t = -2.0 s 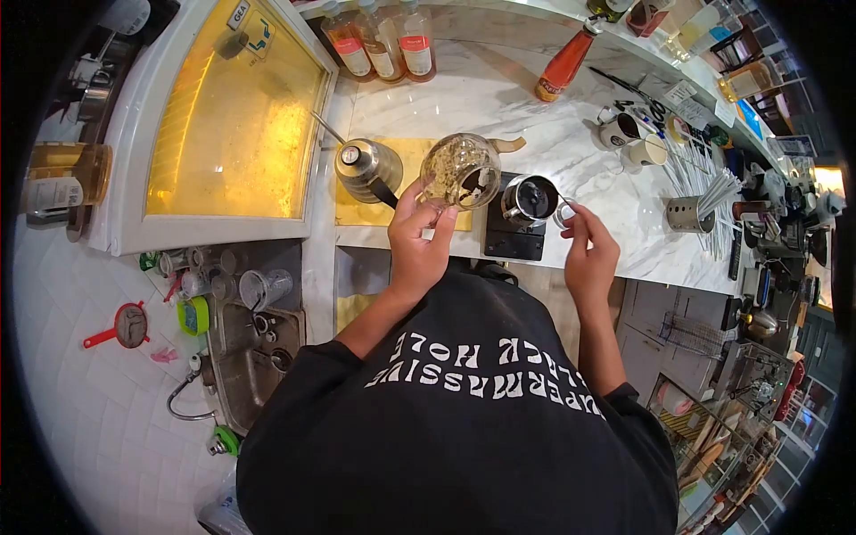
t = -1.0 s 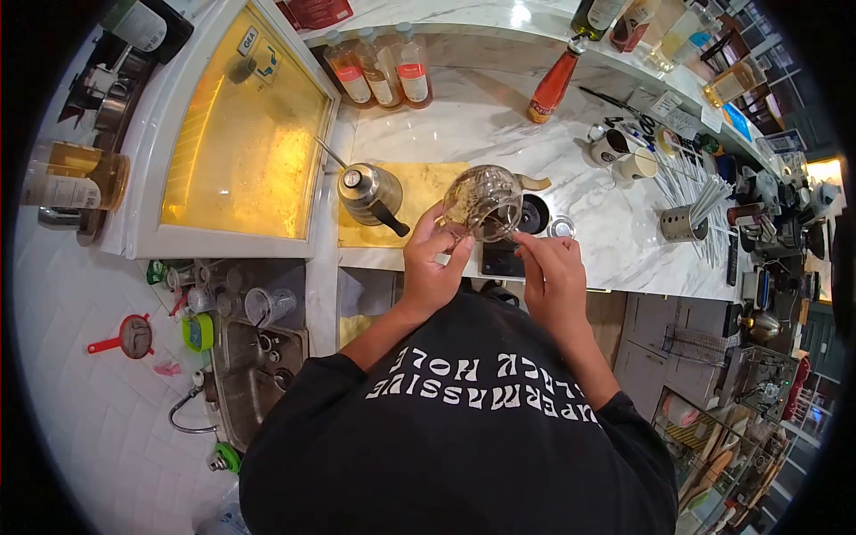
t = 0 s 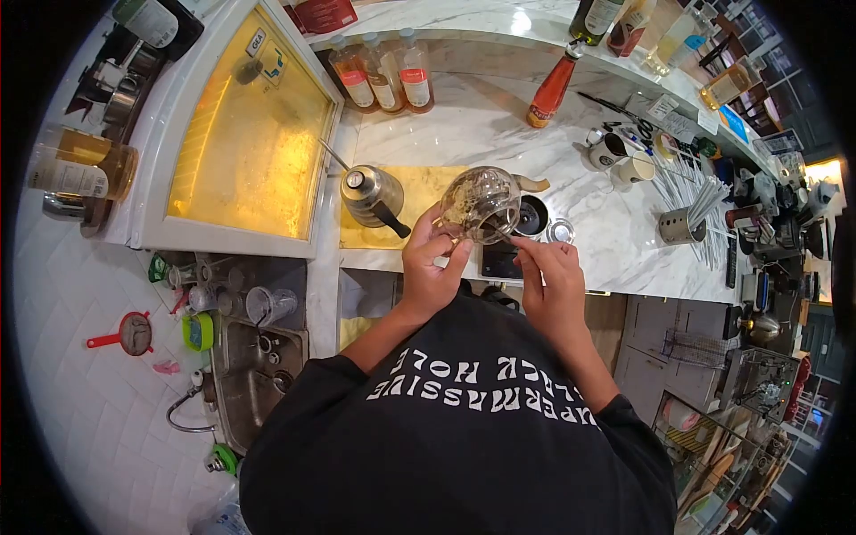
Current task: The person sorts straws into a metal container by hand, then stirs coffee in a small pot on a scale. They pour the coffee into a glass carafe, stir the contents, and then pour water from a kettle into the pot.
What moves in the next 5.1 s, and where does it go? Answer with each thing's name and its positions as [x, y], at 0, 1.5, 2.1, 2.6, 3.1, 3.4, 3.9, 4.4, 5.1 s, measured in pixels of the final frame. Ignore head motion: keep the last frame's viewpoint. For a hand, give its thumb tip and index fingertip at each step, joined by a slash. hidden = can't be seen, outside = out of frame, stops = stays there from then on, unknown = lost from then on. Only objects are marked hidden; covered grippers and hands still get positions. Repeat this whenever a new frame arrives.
glass teapot: [481, 203] [479, 208] [471, 195] [464, 195] [483, 203] [491, 207] [489, 209] [486, 208] [481, 200]
short metal spoon: [502, 231] [496, 251] [530, 237] [547, 226] [520, 235] [513, 237] [511, 232] [500, 238] [518, 237]
left hand: [469, 242]/[460, 250] [465, 246]/[461, 250] [461, 232]/[459, 234] [453, 224]/[451, 238] [467, 237]/[462, 246] [472, 242]/[467, 249] [471, 243]/[464, 250] [468, 243]/[461, 250] [465, 234]/[456, 239]
right hand: [524, 257]/[515, 242] [513, 253]/[498, 247] [565, 252]/[547, 244] [567, 256]/[562, 239] [545, 264]/[539, 244] [530, 261]/[521, 241] [529, 264]/[522, 241] [517, 262]/[510, 245] [533, 239]/[516, 234]

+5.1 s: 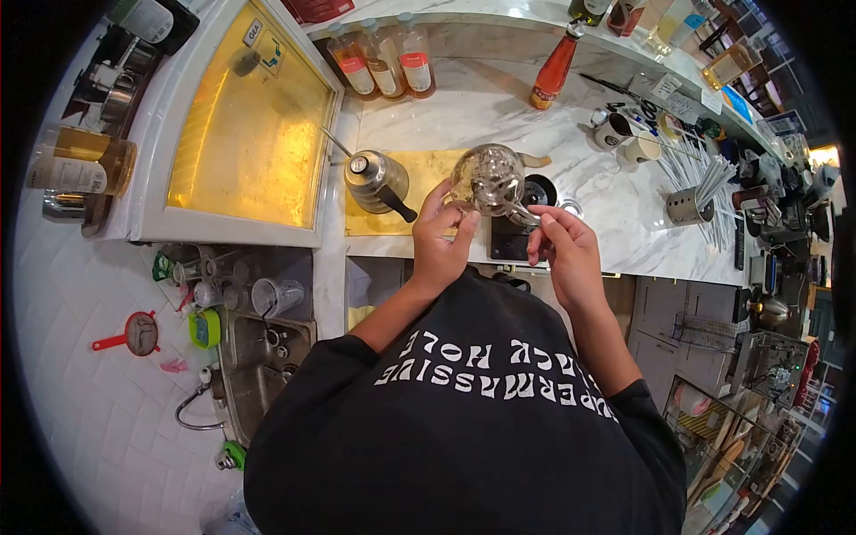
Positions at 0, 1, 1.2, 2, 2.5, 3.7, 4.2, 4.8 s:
glass teapot: [488, 179] [473, 185] [474, 186] [463, 179] [453, 169] [449, 176] stops
short metal spoon: [528, 214] [561, 199] [562, 192] [563, 199] hidden hidden hidden hidden
long bar spoon: hidden [652, 140] [652, 140] [652, 140] [652, 140] [661, 142] [682, 149] [690, 160]
left hand: [473, 214]/[465, 219] [455, 202]/[464, 216] [456, 204]/[466, 215] [446, 191]/[454, 208] [445, 177]/[450, 192] [473, 251]/[449, 250] [492, 260]/[470, 259] [493, 257]/[472, 254]
right hand: [544, 215]/[526, 211] [580, 229]/[576, 211] [582, 228]/[580, 212] [560, 208]/[565, 187] [610, 231]/[624, 216] [662, 140]/[660, 137] [681, 154]/[675, 150] [711, 179]/[698, 174]

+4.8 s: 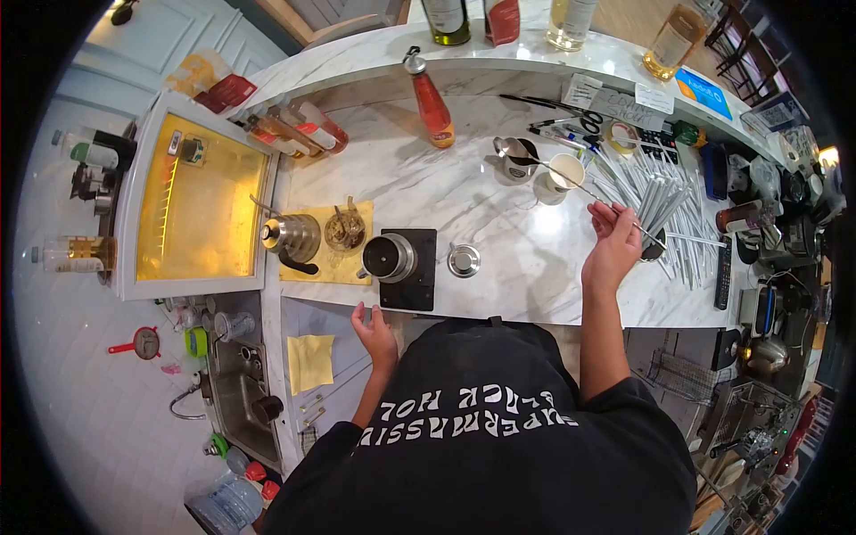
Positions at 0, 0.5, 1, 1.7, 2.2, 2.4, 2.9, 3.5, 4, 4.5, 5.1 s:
long bar spoon: [586, 190] [413, 282] [361, 310] [359, 301] [337, 305] [342, 300] [342, 306] [347, 303] [348, 304] [358, 297] [356, 305]
left hand: [374, 306]/[362, 302] [350, 292]/[332, 278] [360, 280]/[358, 271] stops
right hand: [631, 211]/[612, 204] [479, 287]/[461, 286] [408, 313]/[397, 307] [403, 307]/[396, 301] [383, 310]/[377, 306] [386, 307]/[379, 303] [389, 310]/[381, 306] [387, 305]/[382, 301] [389, 305]/[383, 301] [395, 299]/[391, 296] [392, 305]/[389, 301]

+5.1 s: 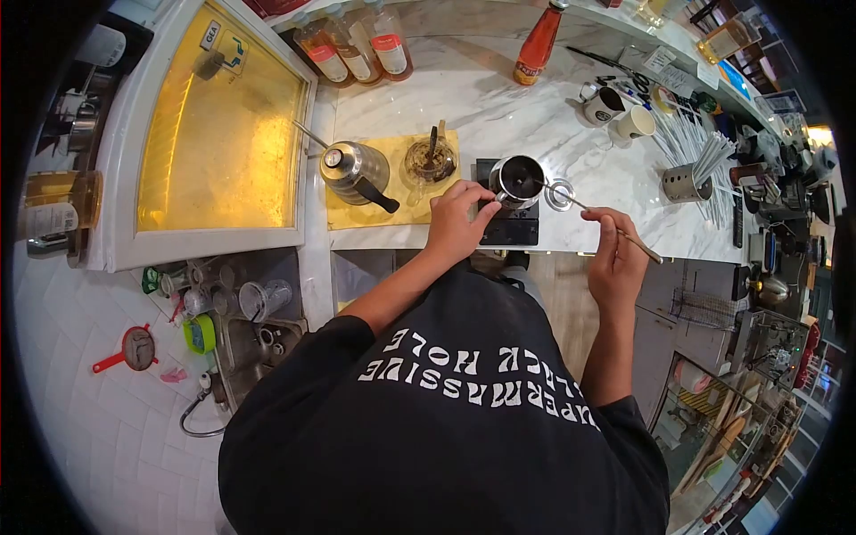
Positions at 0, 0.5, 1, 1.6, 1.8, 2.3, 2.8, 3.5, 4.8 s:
long bar spoon: [591, 211] [585, 207] [588, 209] [577, 216] [589, 211] [581, 217] [590, 209] [593, 202] [609, 205]
left hand: [497, 207]/[491, 199] [496, 206]/[489, 197] [495, 207]/[489, 197] [494, 207]/[488, 197] [495, 206]/[488, 197] [497, 206]/[492, 197] [496, 207]/[489, 197] [497, 206]/[492, 197] [474, 218]/[467, 208]
right hand: [602, 217]/[591, 214] [594, 212]/[583, 207] [597, 215]/[589, 211] [587, 221]/[580, 217] [597, 220]/[588, 215] [590, 218]/[580, 214] [600, 212]/[589, 211] [599, 208]/[591, 204] [635, 216]/[621, 209]

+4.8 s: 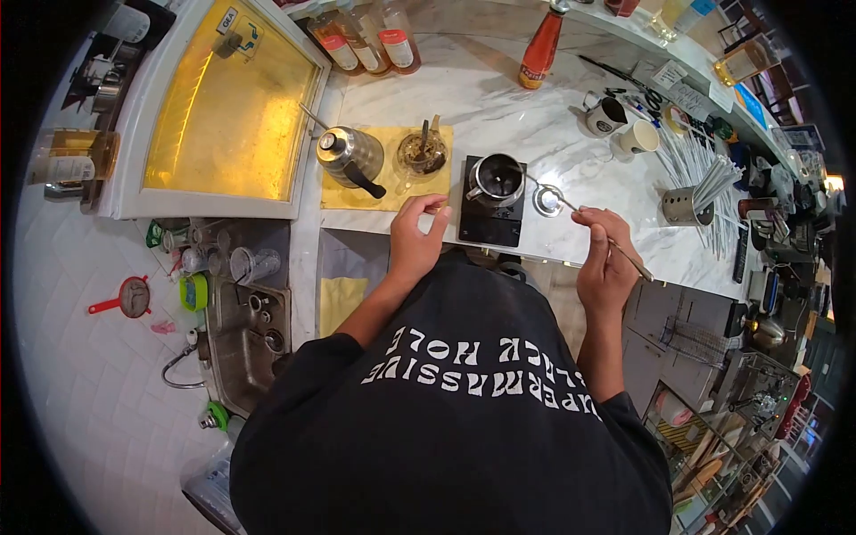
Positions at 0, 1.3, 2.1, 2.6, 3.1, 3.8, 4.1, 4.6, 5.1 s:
long bar spoon: [578, 210] [646, 135] stops
steel gooseneck kettle: [349, 156] [349, 156] [349, 156] [349, 156] [349, 156] [346, 160] [337, 182] [450, 267] [558, 291]
left hand: [445, 210]/[442, 200] [570, 214]/[566, 207] [537, 238]/[535, 232] [401, 258]/[401, 253] [319, 269]/[318, 263] [305, 292]/[307, 286] [309, 290]/[312, 284] [358, 274]/[359, 269] [414, 250]/[412, 246]
right hand: [600, 222]/[587, 214] [651, 139]/[646, 137] [598, 203]/[595, 197] [571, 203]/[572, 185] [361, 184]/[371, 170] [350, 168]/[358, 184] [352, 198]/[359, 215] [491, 319]/[494, 336] [590, 331]/[589, 350]

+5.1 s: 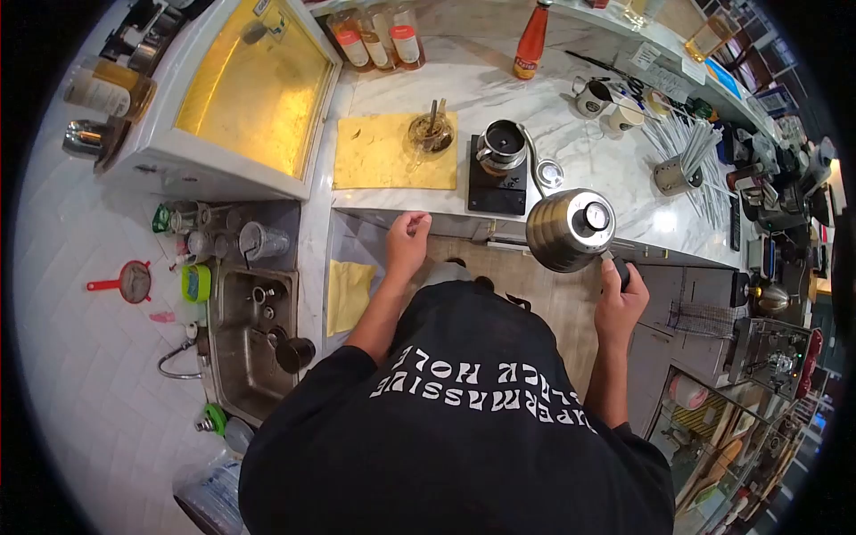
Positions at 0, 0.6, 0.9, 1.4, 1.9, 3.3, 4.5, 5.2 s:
left hand: [427, 217]/[424, 215] [422, 196]/[417, 188] [446, 196]/[446, 181] stops
right hand: [607, 260]/[608, 282] [604, 243]/[607, 264] [601, 249]/[607, 273] [597, 250]/[603, 275] [600, 248]/[603, 270] [598, 246]/[601, 269] [608, 245]/[609, 266] [608, 249]/[609, 271]

